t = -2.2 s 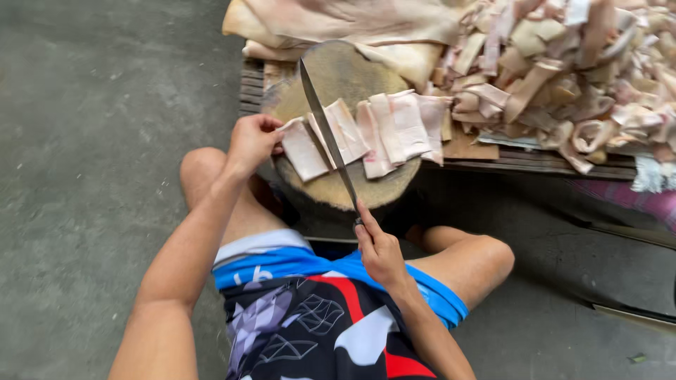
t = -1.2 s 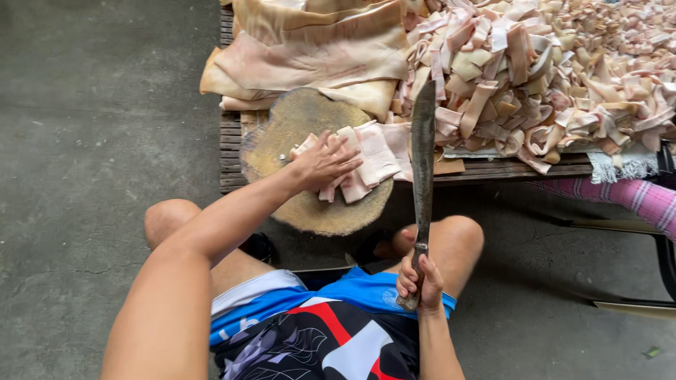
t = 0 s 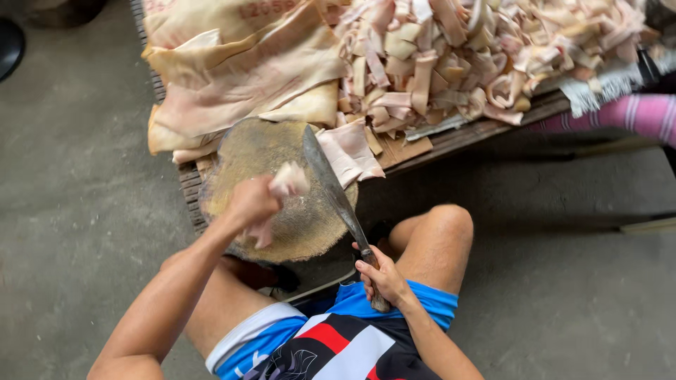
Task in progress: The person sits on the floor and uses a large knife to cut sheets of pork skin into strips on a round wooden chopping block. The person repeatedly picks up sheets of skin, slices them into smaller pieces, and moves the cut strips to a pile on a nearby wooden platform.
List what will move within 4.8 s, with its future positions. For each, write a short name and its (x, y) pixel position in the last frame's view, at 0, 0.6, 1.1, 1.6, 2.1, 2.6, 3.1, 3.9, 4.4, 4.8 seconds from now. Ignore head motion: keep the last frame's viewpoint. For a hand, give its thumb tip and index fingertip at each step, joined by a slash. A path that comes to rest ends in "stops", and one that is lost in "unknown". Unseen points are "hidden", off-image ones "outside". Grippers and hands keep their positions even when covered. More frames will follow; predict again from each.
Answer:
large knife: (343, 211) (340, 206) (344, 221) (337, 203) (300, 186) (294, 179) (328, 134) (291, 155) (298, 190) (292, 146)
rectangular pork skin piece: (349, 152) (353, 168) (330, 138) (276, 191) (277, 196) (273, 190) (277, 195) (272, 196) (279, 200) (268, 198)
left hand: (282, 194)/(280, 188) (367, 150)/(355, 123) (322, 148)/(321, 148) (242, 181)/(244, 183) (242, 197)/(246, 192) (235, 199)/(238, 192) (245, 197)/(249, 191) (244, 212)/(250, 217) (261, 223)/(270, 227) (266, 219)/(266, 223)
right hand: (358, 262)/(354, 244) (355, 249)/(347, 243) (363, 252)/(354, 244) (360, 244)/(362, 218) (326, 241)/(324, 213) (332, 245)/(328, 222) (345, 262)/(348, 236) (339, 260)/(336, 226) (329, 249)/(326, 223) (329, 264)/(327, 239)

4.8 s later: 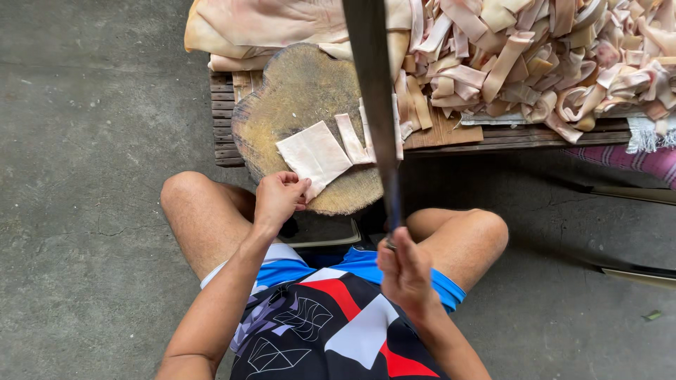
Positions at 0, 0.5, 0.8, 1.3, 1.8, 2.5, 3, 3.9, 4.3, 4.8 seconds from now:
large knife: (378, 111) (348, 113) (314, 158) (440, 141) (474, 169) (497, 182) (486, 173) (493, 174) (468, 170) (380, 162)
rectangular pork skin piece: (314, 158) (307, 160) (335, 148) (368, 139) (383, 140) (502, 66) hidden hidden hidden hidden
long pork skin sheet: (296, 19) (296, 19) (296, 19) (296, 19) (296, 19) (296, 19) (336, 29) outside (326, 144) (332, 160)
left hand: (308, 180)/(304, 184) (296, 178)/(301, 179) (285, 179)/(288, 174) (347, 176)/(384, 150) (380, 173)/(410, 153) (545, 51)/(509, 20) (407, 70)/(401, 25) outside (272, 156)/(255, 140) (206, 155)/(240, 159)
right hand: (379, 245)/(392, 221) (375, 238)/(382, 205) (347, 235)/(347, 209) (428, 225)/(445, 198) (456, 227)/(469, 206) (469, 232)/(486, 218) (461, 226)/(476, 211) (471, 237)/(486, 215) (455, 242)/(470, 216) (392, 237)/(398, 208)

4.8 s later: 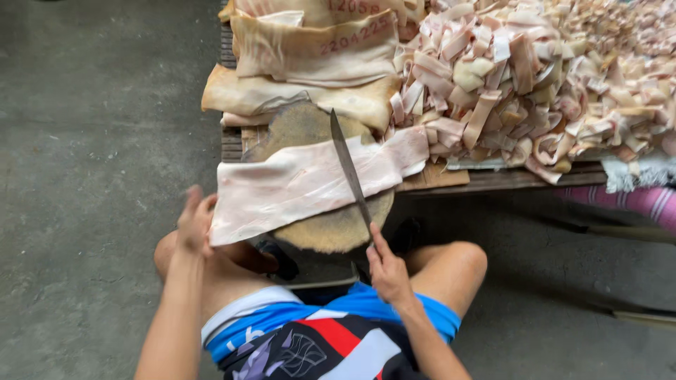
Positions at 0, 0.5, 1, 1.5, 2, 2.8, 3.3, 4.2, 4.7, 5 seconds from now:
large knife: (353, 179) (559, 150) (340, 181) (349, 149) (365, 130) (359, 142) (337, 138) (327, 150) (328, 138) (320, 175)
long pork skin sheet: (312, 182) (295, 191) (293, 192) (293, 195) (284, 198) (276, 199) (284, 193) (275, 196) (286, 196) (288, 192)
left hand: (195, 183)/(228, 186) (237, 215)/(238, 200) (221, 201)/(227, 193) (219, 204)/(227, 195) (223, 204)/(233, 194) (223, 198)/(230, 186) (237, 185)/(242, 173) (235, 187)/(240, 177) (245, 187)/(248, 176) (245, 189)/(248, 179)
right hand: (369, 246)/(373, 220) (463, 269)/(500, 234) (367, 249)/(368, 222) (360, 247)/(366, 219) (386, 267)/(397, 233) (374, 241)/(380, 211) (369, 253)/(373, 218) (356, 247)/(358, 217) (366, 252)/(368, 219) (340, 252)/(343, 227)

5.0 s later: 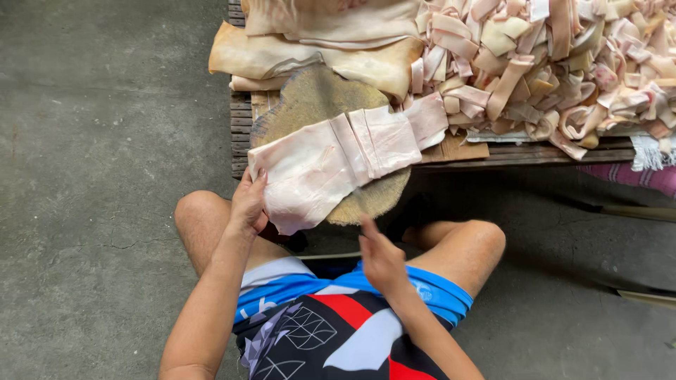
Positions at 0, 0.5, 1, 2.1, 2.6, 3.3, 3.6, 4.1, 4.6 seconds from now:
large knife: (344, 158) (353, 146) (350, 154) (321, 158) (387, 139) (362, 121) (356, 134) (333, 165) (377, 151)
long pork skin sheet: (306, 174) (294, 172) (295, 170) (286, 196) (323, 173) (312, 172) (310, 171) (300, 165) (320, 174)
left hand: (262, 170)/(265, 159) (258, 164)/(260, 153) (264, 165)/(265, 154) (276, 170)/(285, 160) (292, 175)/(268, 164) (269, 164)/(264, 153) (273, 159)/(271, 150) (271, 151)/(262, 141) (319, 149)/(310, 147)
right hand: (362, 240)/(366, 214) (372, 227)/(375, 198) (371, 234)/(374, 205) (353, 229)/(354, 202) (395, 221)/(407, 191) (380, 241)/(393, 215) (391, 234)/(395, 199) (359, 246)/(361, 218) (387, 228)/(393, 197)

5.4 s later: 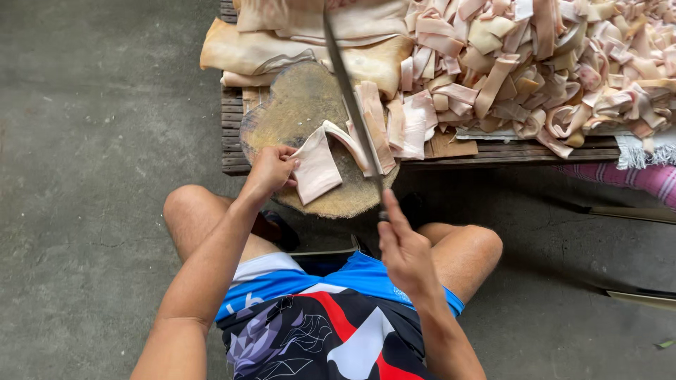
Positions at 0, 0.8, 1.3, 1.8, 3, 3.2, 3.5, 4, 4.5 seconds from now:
large knife: (359, 127) (396, 121) (374, 164) (458, 175) (481, 171) (476, 174) (482, 171) (495, 177) (394, 152)
long pork skin sheet: (315, 166) (311, 173) (321, 169) (347, 144) hidden hidden hidden hidden hidden
notched pork skin piece: (416, 123) (416, 123) (416, 123) (416, 123) (416, 123) (416, 123) (416, 123) (421, 127) (327, 166)
small pork skin strip: hidden hidden hidden (386, 126) (401, 116) (399, 118) (466, 47) hidden hidden
left hand: (297, 161)/(300, 156) (271, 169)/(271, 162) (297, 174)/(332, 147) (325, 142)/(367, 132) (396, 153)/(390, 124) (391, 128)/(385, 112) (482, 70)/(451, 59) (390, 130)/(388, 129) (280, 171)/(281, 156)
right hand: (381, 229)/(388, 192) (389, 256)/(407, 227) (389, 237)/(396, 205) (450, 242)/(435, 211) (457, 239)/(455, 208) (457, 239)/(455, 206) (459, 239)/(458, 206) (471, 240)/(469, 209) (400, 240)/(412, 209)

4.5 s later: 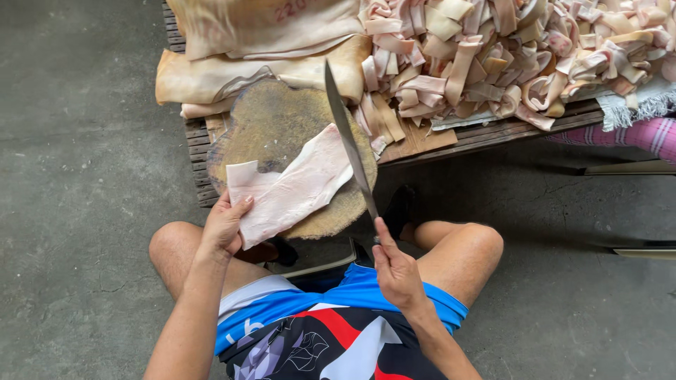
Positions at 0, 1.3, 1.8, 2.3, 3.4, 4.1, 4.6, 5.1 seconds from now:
large knife: (357, 164) (386, 118) (404, 122) (339, 149) (311, 183) (301, 183) (298, 165) (347, 136)
left hand: (251, 199)/(251, 183) (244, 198)/(247, 186) (247, 197)/(249, 184) (251, 192)/(253, 180) (263, 188)/(263, 175) (267, 187)/(266, 178) (271, 188)/(271, 186) (259, 187)/(257, 180)
right hand: (376, 250)/(383, 218) (386, 242)/(400, 215) (405, 254)/(419, 225) (369, 239)/(373, 207) (341, 257)/(341, 229) (329, 252)/(326, 224) (333, 263)/(333, 236) (367, 271)/(376, 238)

